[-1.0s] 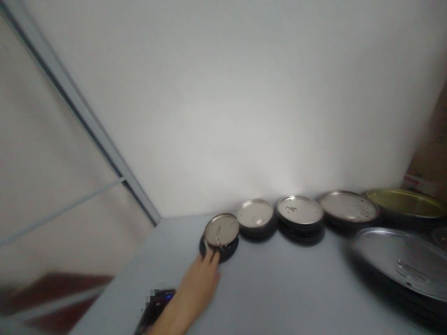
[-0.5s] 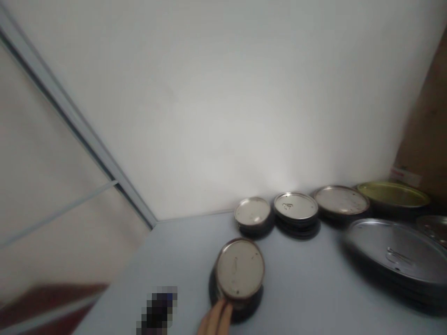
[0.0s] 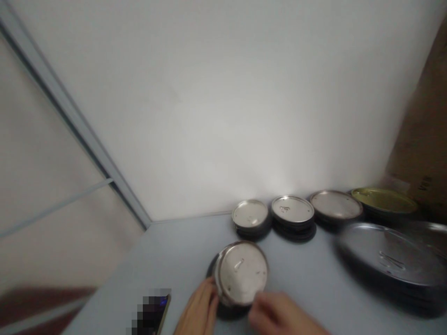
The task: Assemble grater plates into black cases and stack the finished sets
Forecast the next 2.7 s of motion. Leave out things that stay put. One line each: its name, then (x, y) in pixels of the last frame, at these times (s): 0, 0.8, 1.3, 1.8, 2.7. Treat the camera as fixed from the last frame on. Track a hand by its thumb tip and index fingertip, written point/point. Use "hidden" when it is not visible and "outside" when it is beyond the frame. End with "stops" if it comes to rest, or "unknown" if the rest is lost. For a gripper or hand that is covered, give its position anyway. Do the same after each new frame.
round black case: (229, 290) (216, 278) stops
solid round metal lid: (243, 273) (304, 276) (300, 275) (295, 272) (295, 272)
flat perforated grater disc: hidden (233, 269) (226, 265) (229, 264) (269, 316)
left hand: (214, 301)/(221, 289) (200, 292)/(212, 270) (208, 265)/(208, 256) (217, 255)/(212, 245) (243, 298)/(246, 287)
right hand: (255, 306)/(255, 310) (323, 268)/(321, 265) (319, 267)/(313, 260) (300, 266)/(295, 271) (311, 269)/(295, 259)

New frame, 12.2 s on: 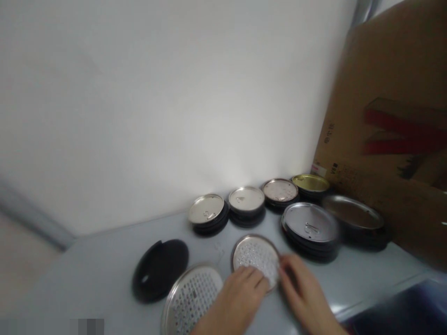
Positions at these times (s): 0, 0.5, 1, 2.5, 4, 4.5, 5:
round black case: (161, 270) (161, 270) (161, 270) (161, 270) (176, 306) (187, 325) (191, 322)
flat perforated grater disc: (256, 262) (252, 270) (252, 270) hidden hidden hidden hidden
rimmed metal grater plate: (193, 301) (192, 302) (196, 280) (248, 275) (239, 305) (232, 309) (224, 312)
left hand: (262, 291)/(268, 288) (230, 317)/(231, 308) (180, 281)/(180, 288) (223, 261)/(228, 262) (147, 298)/(162, 269) (179, 300)/(188, 282) (178, 299)/(189, 286)
right hand: (281, 271)/(276, 272) (277, 276)/(271, 275) (270, 289)/(266, 282) (265, 304)/(261, 262) outside/(254, 297) unknown

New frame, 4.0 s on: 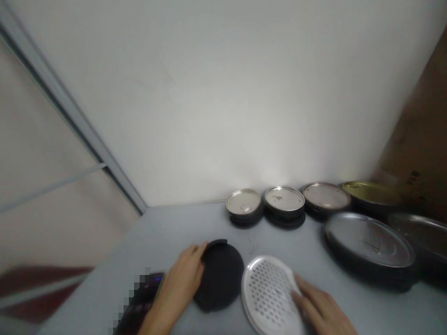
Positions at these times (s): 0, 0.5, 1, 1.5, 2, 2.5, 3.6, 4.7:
round black case: (218, 275) (227, 294) (230, 293) (232, 297) (220, 282) (202, 265) (202, 258) (202, 258)
rimmed metal grater plate: (272, 296) (265, 296) (257, 296) (249, 296) (227, 288) (207, 255) (210, 252) (210, 252)
small wire clips: (254, 241) (254, 241) (254, 241) (254, 241) (254, 241) (251, 242) (260, 233) (259, 239)
left hand: (196, 261)/(207, 243) (220, 271)/(227, 260) (220, 271)/(227, 263) (224, 274)/(232, 261) (204, 276)/(208, 264) (189, 256)/(185, 243) (258, 232)/(260, 236) (252, 252)/(256, 248)

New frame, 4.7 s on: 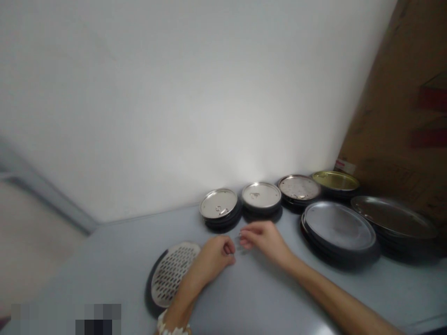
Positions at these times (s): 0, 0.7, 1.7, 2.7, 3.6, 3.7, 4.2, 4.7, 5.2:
small wire clips: (237, 245) (239, 246) (237, 239) (241, 232) (246, 237) stops
left hand: (230, 260)/(234, 255) (238, 251)/(239, 255) (239, 231)/(238, 233) (237, 230)/(240, 226) (248, 234)/(242, 237) (249, 235)/(242, 237) (244, 233)/(241, 232) (248, 236)/(248, 240) (248, 235)/(247, 235)
right hand: (238, 232)/(239, 236) (237, 237)/(240, 242) (235, 241)/(241, 252) (243, 236)/(248, 253) (250, 239)/(252, 252) (250, 240)/(252, 252) (244, 238)/(247, 250) stops

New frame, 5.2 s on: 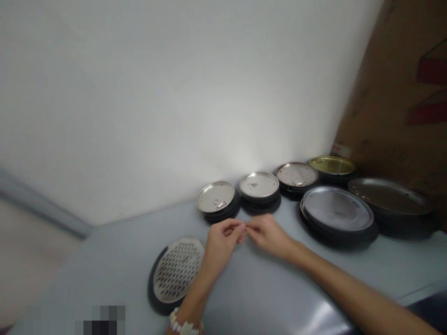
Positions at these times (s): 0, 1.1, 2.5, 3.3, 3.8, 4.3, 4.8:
small wire clips: (246, 226) (247, 226) (244, 245) (244, 231) (242, 229) (245, 231) (246, 229)
left hand: (248, 226)/(247, 226) (249, 226)/(242, 225) (243, 243)/(247, 240) (240, 236)/(244, 234) (240, 232)/(243, 228) (246, 229)/(245, 232) (247, 227)/(246, 228)
right hand: (245, 229)/(247, 241) (249, 228)/(250, 238) (244, 248)/(253, 258) (249, 232)/(254, 241) stops

